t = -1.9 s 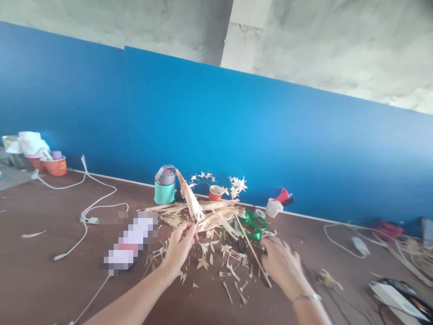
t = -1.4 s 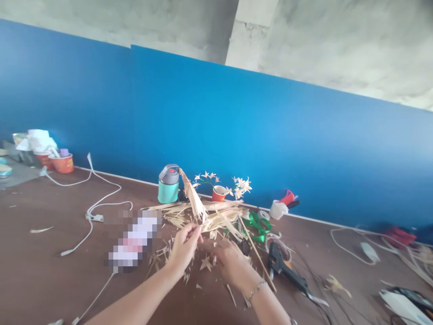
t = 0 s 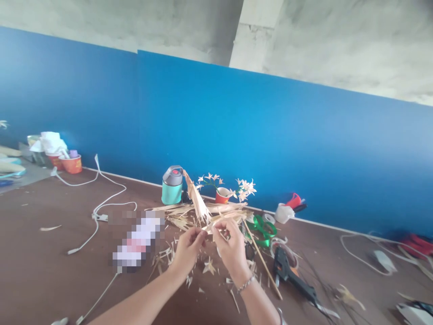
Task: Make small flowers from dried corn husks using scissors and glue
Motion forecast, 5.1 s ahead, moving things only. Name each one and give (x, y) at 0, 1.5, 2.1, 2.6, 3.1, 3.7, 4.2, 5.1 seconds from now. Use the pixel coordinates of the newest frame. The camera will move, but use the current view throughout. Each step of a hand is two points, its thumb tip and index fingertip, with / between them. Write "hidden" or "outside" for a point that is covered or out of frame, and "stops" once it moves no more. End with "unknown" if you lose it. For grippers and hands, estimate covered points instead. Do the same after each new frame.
right hand: (216, 229)/(215, 232) (216, 229)/(216, 232) (217, 229)/(216, 232) (217, 229)/(216, 232) (217, 229)/(216, 233) (217, 229)/(216, 233) (217, 229)/(215, 234) (224, 218)/(224, 228)

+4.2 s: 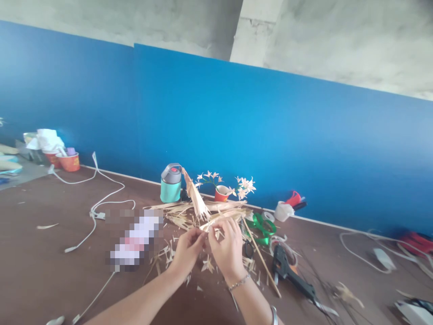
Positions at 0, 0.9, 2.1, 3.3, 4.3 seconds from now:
right hand: (215, 228)/(214, 232) (222, 216)/(223, 227) (212, 228)/(211, 232) unknown

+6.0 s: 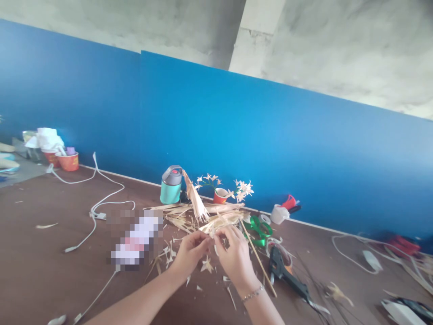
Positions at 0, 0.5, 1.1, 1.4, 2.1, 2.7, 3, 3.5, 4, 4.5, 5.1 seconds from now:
black hot glue gun: (283, 271) (283, 271) (281, 268) (282, 262) (226, 250) (225, 250) (225, 250) (231, 242) (257, 255) (279, 266) (283, 269)
small corn husk flower: (212, 235) (212, 234) (207, 226) (207, 227) (206, 228) (206, 228) (206, 228) (207, 227) (218, 241) (203, 224) (203, 225)
left hand: (213, 239)/(210, 247) (211, 234)/(208, 247) (207, 230)/(208, 239) (205, 230)/(208, 237) (207, 230)/(205, 241) (208, 231)/(206, 242) (208, 231)/(206, 242) (207, 230)/(208, 238) (216, 243)/(212, 253) (203, 227)/(203, 236) (203, 228)/(203, 236)
right hand: (219, 236)/(217, 241) (219, 239)/(218, 233) (299, 289)/(288, 267) (292, 275)/(287, 260) (223, 251)/(221, 253) (223, 251)/(222, 256) (223, 253)/(222, 255) (224, 247)/(225, 254) unknown

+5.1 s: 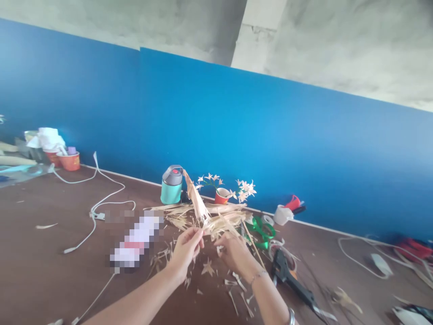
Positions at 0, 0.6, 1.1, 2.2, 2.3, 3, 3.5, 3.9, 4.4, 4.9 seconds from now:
small corn husk flower: (204, 227) (208, 231) (210, 235) (211, 235) (211, 235) (209, 229) (206, 226) stops
left hand: (204, 229)/(204, 238) (208, 232)/(205, 243) (211, 234)/(207, 244) (212, 236)/(208, 247) (212, 235)/(208, 247) (208, 233)/(207, 241) (203, 229)/(206, 236) (207, 232)/(209, 239) (208, 231)/(210, 239) (205, 229)/(207, 238)
right hand: (223, 252)/(215, 249) (219, 233)/(217, 236) (218, 234)/(216, 238) (219, 235)/(216, 239) (219, 235)/(216, 240) (232, 225)/(227, 222) (226, 247)/(220, 249) stops

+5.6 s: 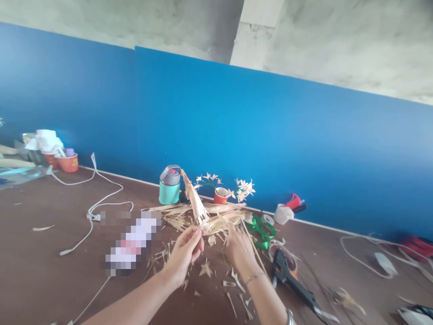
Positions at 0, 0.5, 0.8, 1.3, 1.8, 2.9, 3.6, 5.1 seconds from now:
small corn husk flower: (202, 226) (206, 229) (206, 230) (206, 231) (207, 232) (208, 232) (207, 233) (205, 228)
left hand: (201, 230)/(203, 238) (205, 232)/(204, 241) (206, 233)/(204, 243) (208, 233)/(204, 244) (208, 234)/(204, 245) (209, 235)/(206, 245) (209, 237)/(207, 246) (203, 230)/(203, 239)
right hand: (231, 239)/(223, 230) (219, 232)/(215, 233) (217, 233)/(212, 235) (215, 235)/(211, 238) (215, 235)/(212, 237) (216, 235)/(213, 237) (216, 235)/(212, 235) (211, 232)/(210, 232)

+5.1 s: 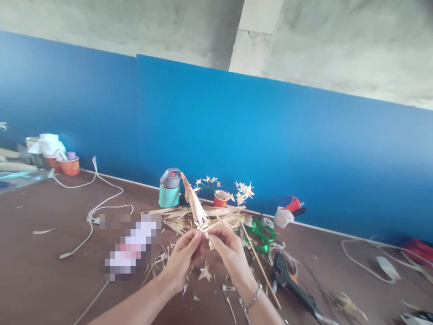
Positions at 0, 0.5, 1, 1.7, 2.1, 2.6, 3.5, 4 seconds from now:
small corn husk flower: (204, 231) (203, 233) (203, 234) (203, 229) (197, 226) (194, 221) (202, 235) (205, 236)
left hand: (202, 233)/(202, 242) (205, 236)/(204, 248) (205, 237)/(203, 249) (201, 232)/(201, 241) (197, 230)/(197, 234) (194, 228)/(192, 229) (198, 236)/(197, 239) (198, 237)/(197, 241)
right hand: (210, 235)/(209, 235) (208, 238)/(207, 241) (208, 239)/(206, 240) (217, 230)/(217, 238) (215, 230)/(217, 236) (222, 226)/(218, 232) (208, 237)/(204, 250) (207, 241)/(209, 250)

